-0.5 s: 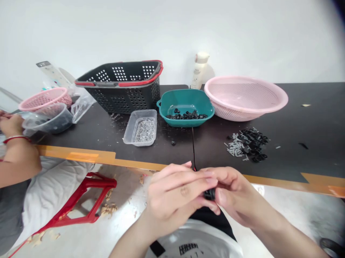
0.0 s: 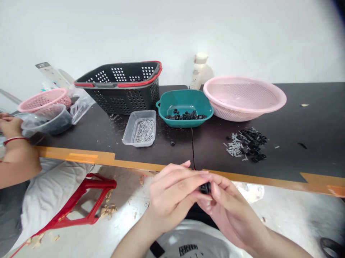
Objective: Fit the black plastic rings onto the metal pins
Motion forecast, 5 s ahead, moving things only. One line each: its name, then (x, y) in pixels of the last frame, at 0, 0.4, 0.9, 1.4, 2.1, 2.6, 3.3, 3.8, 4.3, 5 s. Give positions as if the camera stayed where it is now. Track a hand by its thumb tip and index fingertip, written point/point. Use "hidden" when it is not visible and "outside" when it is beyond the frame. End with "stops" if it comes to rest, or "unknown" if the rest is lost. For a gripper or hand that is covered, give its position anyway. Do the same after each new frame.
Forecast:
black plastic wheel assembly: (205, 188) (198, 186) hidden hidden hidden (173, 144) stops
left hand: (204, 187)/(212, 179) (200, 187)/(207, 177) (181, 158)/(181, 145) (172, 144)/(175, 142) (184, 166)/(186, 161) (174, 146)/(174, 137) (180, 143)/(182, 137) (202, 151)/(202, 150) (206, 154)/(205, 151) (204, 155)/(202, 153)
right hand: (211, 185)/(201, 193) (202, 186)/(199, 193) (185, 151)/(182, 155) (179, 142)/(177, 139) (188, 169)/(190, 174) (230, 136)/(228, 135) (211, 144)/(210, 142) (224, 145)/(227, 146) stops

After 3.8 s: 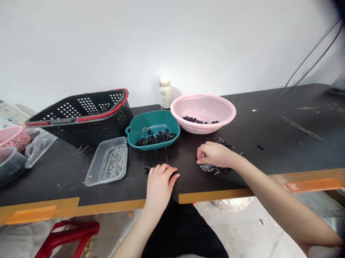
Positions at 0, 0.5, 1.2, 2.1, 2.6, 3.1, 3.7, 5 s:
left hand: (177, 174)/(177, 172) (179, 178)/(178, 174) (178, 179)/(176, 177) (177, 181)/(180, 176) unknown
right hand: (198, 161)/(200, 162) (200, 161)/(202, 161) (198, 162)/(200, 162) (197, 151)/(196, 155) unknown

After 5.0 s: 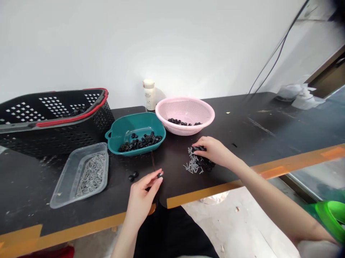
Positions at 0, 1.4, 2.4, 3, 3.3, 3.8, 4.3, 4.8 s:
black plastic ring: (160, 175) (157, 170) (159, 169) (159, 169) (159, 168) (159, 169) (158, 172) (161, 176)
black plastic housing piece: (198, 149) (160, 160) (160, 166) (160, 165) (160, 165) (160, 166) (160, 171) (162, 175)
left hand: (162, 179)/(162, 170) (160, 172)/(154, 163) (161, 171)/(159, 170) (160, 173)/(159, 171) (160, 173)/(159, 170) (159, 173)/(159, 171) (164, 174)/(158, 163) (169, 180)/(165, 168)
right hand: (196, 150)/(193, 148) (161, 158)/(157, 159) (162, 165)/(159, 160) (162, 164)/(159, 162) (162, 164)/(160, 161) (162, 165)/(160, 163) (161, 167)/(159, 171) (164, 172)/(159, 177)

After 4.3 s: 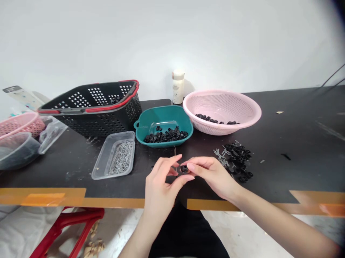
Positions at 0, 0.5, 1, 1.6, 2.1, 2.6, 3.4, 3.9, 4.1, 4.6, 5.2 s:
black plastic ring: (183, 170) (186, 174) (184, 174) (185, 178) (186, 185) (187, 186) (188, 189) (186, 185) (186, 187) (186, 190) (184, 190)
black plastic housing piece: (185, 169) (187, 174) (186, 173) (187, 177) (187, 184) (189, 185) (190, 188) (188, 185) (188, 187) (187, 189) (185, 190)
left hand: (189, 173)/(183, 160) (194, 181)/(191, 167) (186, 176)/(186, 166) (188, 181)/(189, 166) (190, 188)/(193, 179) (189, 187)/(192, 178) (189, 189)/(193, 180) (189, 186)/(193, 180) (188, 186)/(192, 180) (188, 190)/(192, 184) (189, 191)/(192, 185)
right hand: (187, 166)/(183, 168) (190, 171)/(184, 175) (189, 176)/(190, 169) (190, 180)/(188, 186) (191, 190)/(191, 195) (191, 189)/(185, 188) (193, 190)/(184, 195) (193, 191)/(189, 195) (192, 190)/(188, 195) (191, 195)/(189, 200) (186, 194)/(188, 200)

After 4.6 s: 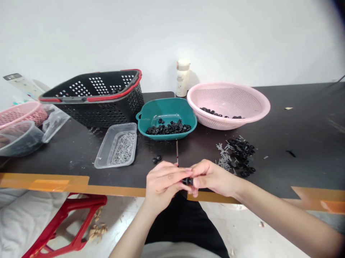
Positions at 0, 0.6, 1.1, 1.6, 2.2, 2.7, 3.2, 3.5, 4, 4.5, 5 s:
black plastic ring: (188, 181) (185, 181) (188, 179) (190, 181) (187, 185) (191, 182) (197, 181) (193, 176) (188, 176) (193, 177) (194, 179)
black plastic housing piece: (189, 181) (187, 181) (189, 179) (191, 181) (188, 185) (193, 181) (198, 181) (194, 176) (189, 176) (194, 177) (194, 178)
left hand: (190, 182)/(194, 175) (191, 183)/(194, 177) (191, 181)/(196, 174) (194, 185)/(199, 175) (192, 186)/(197, 180) (189, 181)/(196, 173) (198, 178)/(206, 176) (193, 177)/(199, 172) (183, 169)/(192, 188) (183, 179)/(189, 172) (203, 191)/(202, 159)
right hand: (193, 186)/(191, 191) (188, 185)/(190, 191) (193, 184)/(189, 188) (194, 187)/(191, 189) (188, 188)/(189, 193) (197, 182)/(186, 184) (207, 183)/(194, 188) (197, 178)/(192, 182) (193, 178)/(184, 173) (196, 184)/(189, 174) (195, 182)/(186, 184)

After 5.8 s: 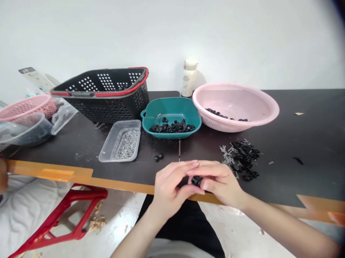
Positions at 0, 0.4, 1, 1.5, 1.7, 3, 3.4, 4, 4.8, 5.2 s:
black plastic ring: (197, 181) (190, 175) hidden hidden hidden hidden hidden hidden hidden hidden
black plastic housing piece: (198, 181) (191, 175) hidden hidden hidden hidden hidden hidden hidden hidden
black plastic ring: hidden hidden hidden hidden hidden hidden (196, 164) (185, 165) (183, 172) (184, 168)
left hand: (205, 186)/(201, 165) (196, 186)/(193, 164) (161, 170)/(162, 164) (156, 167)/(155, 165) (163, 164)/(162, 161) (180, 122)/(182, 121) (199, 169)/(199, 164) (187, 169)/(185, 160) (188, 176)/(181, 171) (188, 171)/(185, 168)
right hand: (200, 188)/(187, 175) (192, 178)/(186, 177) (177, 175)/(177, 173) (177, 177)/(177, 179) (181, 184)/(180, 186) (235, 161)/(236, 163) (224, 158)/(219, 153) (196, 169)/(194, 166) (190, 173)/(184, 172) (234, 143)/(233, 139)

